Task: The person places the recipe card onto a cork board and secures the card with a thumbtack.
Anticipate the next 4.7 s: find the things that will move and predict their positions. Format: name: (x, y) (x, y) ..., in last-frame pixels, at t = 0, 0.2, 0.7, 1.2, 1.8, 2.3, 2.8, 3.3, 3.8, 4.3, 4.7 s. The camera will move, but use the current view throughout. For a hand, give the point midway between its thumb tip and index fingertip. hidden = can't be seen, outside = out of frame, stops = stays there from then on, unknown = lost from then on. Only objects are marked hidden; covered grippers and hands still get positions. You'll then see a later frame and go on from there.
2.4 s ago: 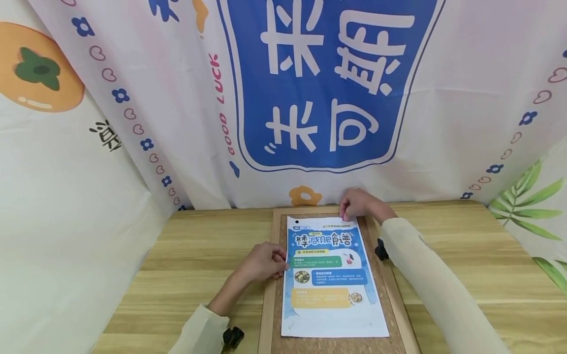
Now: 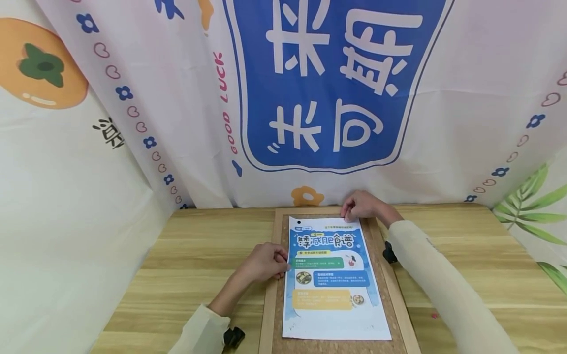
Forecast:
right hand: (338, 218) (338, 218) (338, 218) (337, 218) (339, 219) (358, 230) (380, 247) (397, 263) (409, 281) (418, 296) (420, 305)

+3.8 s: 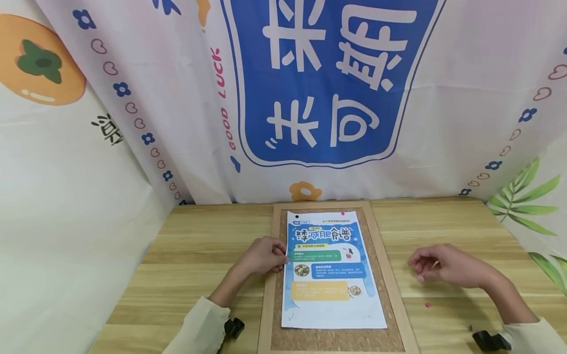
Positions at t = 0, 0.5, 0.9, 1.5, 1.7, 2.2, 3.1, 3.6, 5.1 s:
pink thumbtack: (428, 305) (428, 305) (428, 303) (428, 304) (429, 304) (430, 303) (412, 290) (397, 283) (348, 277)
right hand: (404, 272) (413, 286) (414, 296) (414, 298) (415, 300) (416, 299) (399, 288) (384, 282) (338, 276)

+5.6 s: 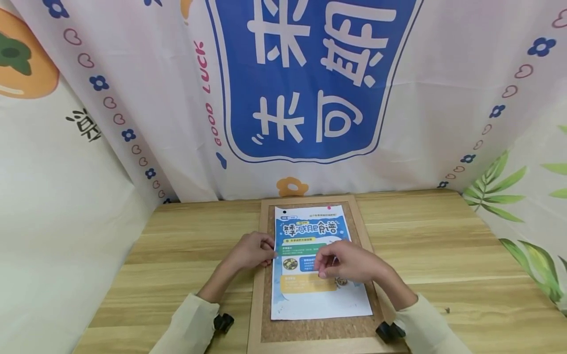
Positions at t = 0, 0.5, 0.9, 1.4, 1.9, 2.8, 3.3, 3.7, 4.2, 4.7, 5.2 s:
pink thumbtack: (321, 273) (303, 279) (293, 283) (290, 298) (286, 304) (284, 308) stops
right hand: (310, 274) (292, 279) (283, 283) (279, 297) (275, 303) (274, 308) (275, 309) (275, 309) (275, 307) stops

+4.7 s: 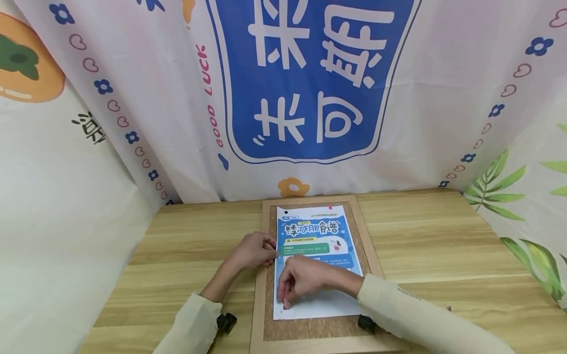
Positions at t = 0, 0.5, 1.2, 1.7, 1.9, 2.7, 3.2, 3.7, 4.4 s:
right hand: (275, 304) (274, 304) (275, 303) (277, 301) (282, 301) (312, 294) (330, 291) (347, 284) (371, 277)

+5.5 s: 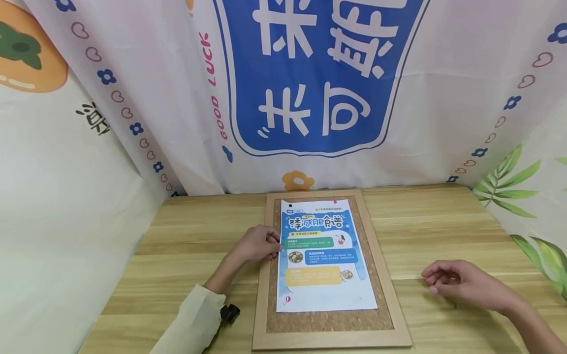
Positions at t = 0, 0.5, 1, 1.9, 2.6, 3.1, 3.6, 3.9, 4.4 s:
small dark thumbtack: (455, 305) (455, 305) (455, 307) (448, 302) (423, 289) (404, 284) (392, 284) (385, 284) (373, 287)
right hand: (418, 282) (438, 292) (445, 302) (437, 298) (413, 285) (395, 280) (382, 282) (375, 281) (363, 284)

